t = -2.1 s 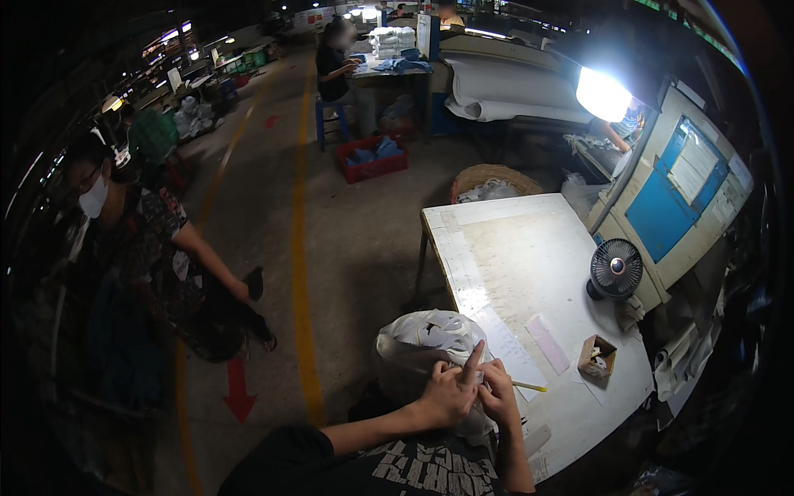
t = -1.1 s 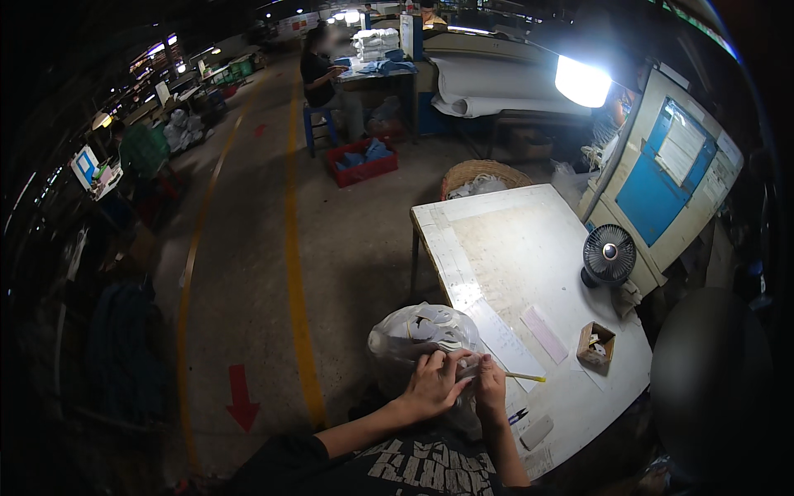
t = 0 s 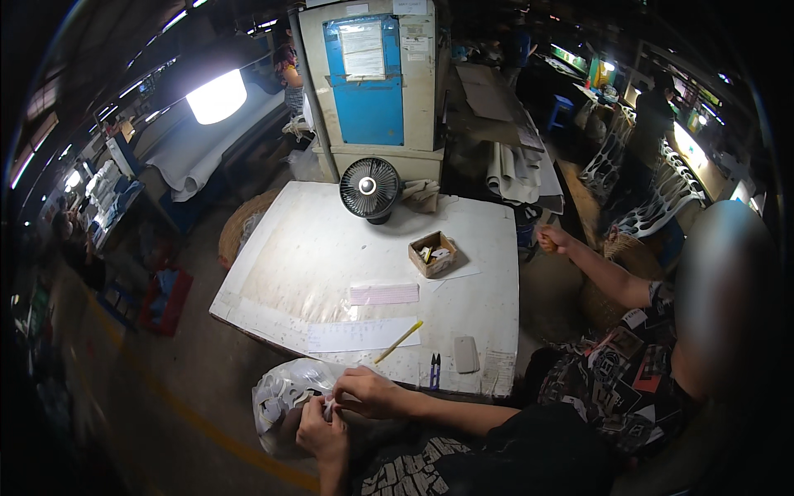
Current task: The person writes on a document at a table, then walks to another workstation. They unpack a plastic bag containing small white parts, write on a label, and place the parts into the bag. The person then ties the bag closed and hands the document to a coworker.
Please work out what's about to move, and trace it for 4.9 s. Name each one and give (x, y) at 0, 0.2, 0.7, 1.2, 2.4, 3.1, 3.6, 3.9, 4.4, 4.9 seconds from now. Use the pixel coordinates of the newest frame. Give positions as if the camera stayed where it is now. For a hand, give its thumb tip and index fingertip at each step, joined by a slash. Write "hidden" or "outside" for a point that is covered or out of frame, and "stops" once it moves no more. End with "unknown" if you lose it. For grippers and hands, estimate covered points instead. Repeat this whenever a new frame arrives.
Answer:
clear plastic bag of white parts: (298, 403) (298, 403) (300, 406) (301, 404) (306, 405) (323, 402) (317, 403) (296, 406) (298, 415) (302, 410)
left hand: (336, 406)/(324, 402) (336, 411)/(325, 405) (336, 411)/(323, 405) (337, 410)/(322, 404) (320, 418)/(322, 414) (307, 422)/(303, 425) (313, 421)/(310, 425) (347, 419)/(340, 417) (344, 426)/(340, 422) (349, 415)/(346, 406)
right hand: (338, 404)/(338, 396) (339, 405)/(337, 398) (340, 409)/(341, 403) (341, 409)/(340, 400) (366, 396)/(368, 393) (321, 415)/(331, 417) (353, 400)/(363, 399) (358, 396)/(366, 404) (360, 397)/(371, 398) (360, 397)/(371, 396)

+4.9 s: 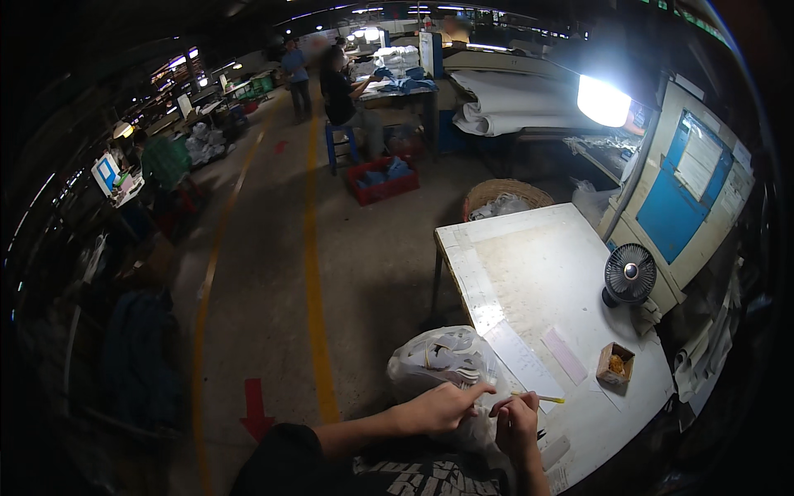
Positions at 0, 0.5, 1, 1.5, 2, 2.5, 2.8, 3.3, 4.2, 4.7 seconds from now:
left hand: (471, 412)/(479, 404) (477, 410)/(482, 408) (492, 406)/(504, 388) (482, 410)/(494, 395) (477, 407)/(480, 400) (480, 405)/(480, 397) (484, 401)/(481, 398) (485, 395)/(480, 394) (412, 349)/(417, 324) (399, 348)/(412, 327)
right hand: (495, 409)/(499, 415) (482, 416)/(484, 408) (481, 410)/(483, 404) (489, 405)/(484, 405) (485, 408)/(490, 403) (486, 412)/(491, 412) (486, 410)/(488, 412) (481, 424)/(487, 429) (542, 426)/(542, 419) (526, 401)/(531, 394)

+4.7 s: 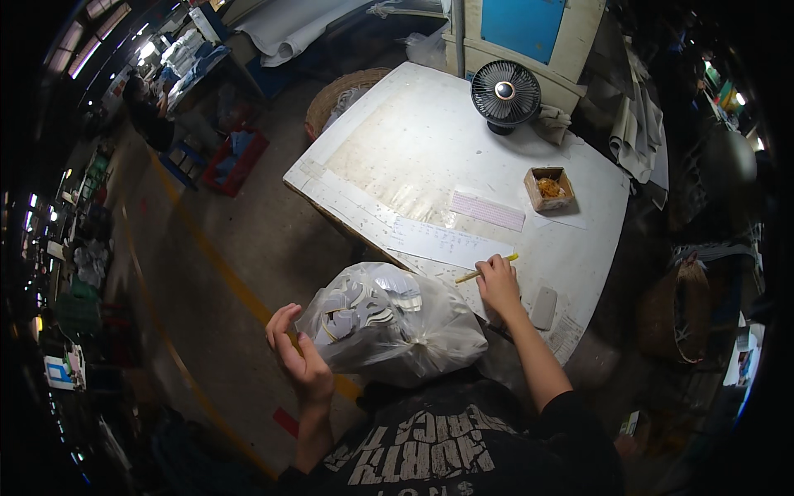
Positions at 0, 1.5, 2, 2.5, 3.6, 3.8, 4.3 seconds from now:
clear plastic bag of white parts: (391, 322) (367, 322) stops
yellow pen: (485, 269) (374, 274) (344, 235) (274, 140) (283, 14) outside outside
long white paper strip with writing: (449, 246) (298, 260) (298, 198) (261, 112) (365, 1) outside outside
left hand: (301, 338)/(295, 311) (131, 308)/(129, 314) (75, 234)/(76, 227) (233, 154)/(250, 137) (342, 7)/(354, 0) outside outside
right hand: (481, 277)/(480, 267) (372, 281)/(380, 274) (347, 244)/(351, 235) (271, 146)/(279, 142) (290, 20)/outside outside outside

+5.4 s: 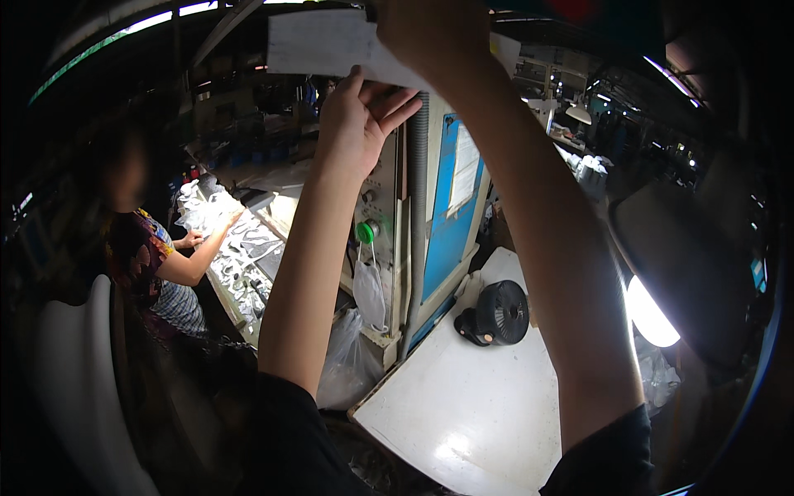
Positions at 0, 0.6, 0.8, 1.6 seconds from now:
long white paper strip with writing: (366, 47) (383, 58) (383, 58) hidden
left hand: (358, 71)/(378, 68) (443, 427)/(442, 430) (494, 445)/(492, 448) (582, 473)/(580, 476)
right hand: (391, 23)/(394, 11) outside outside outside

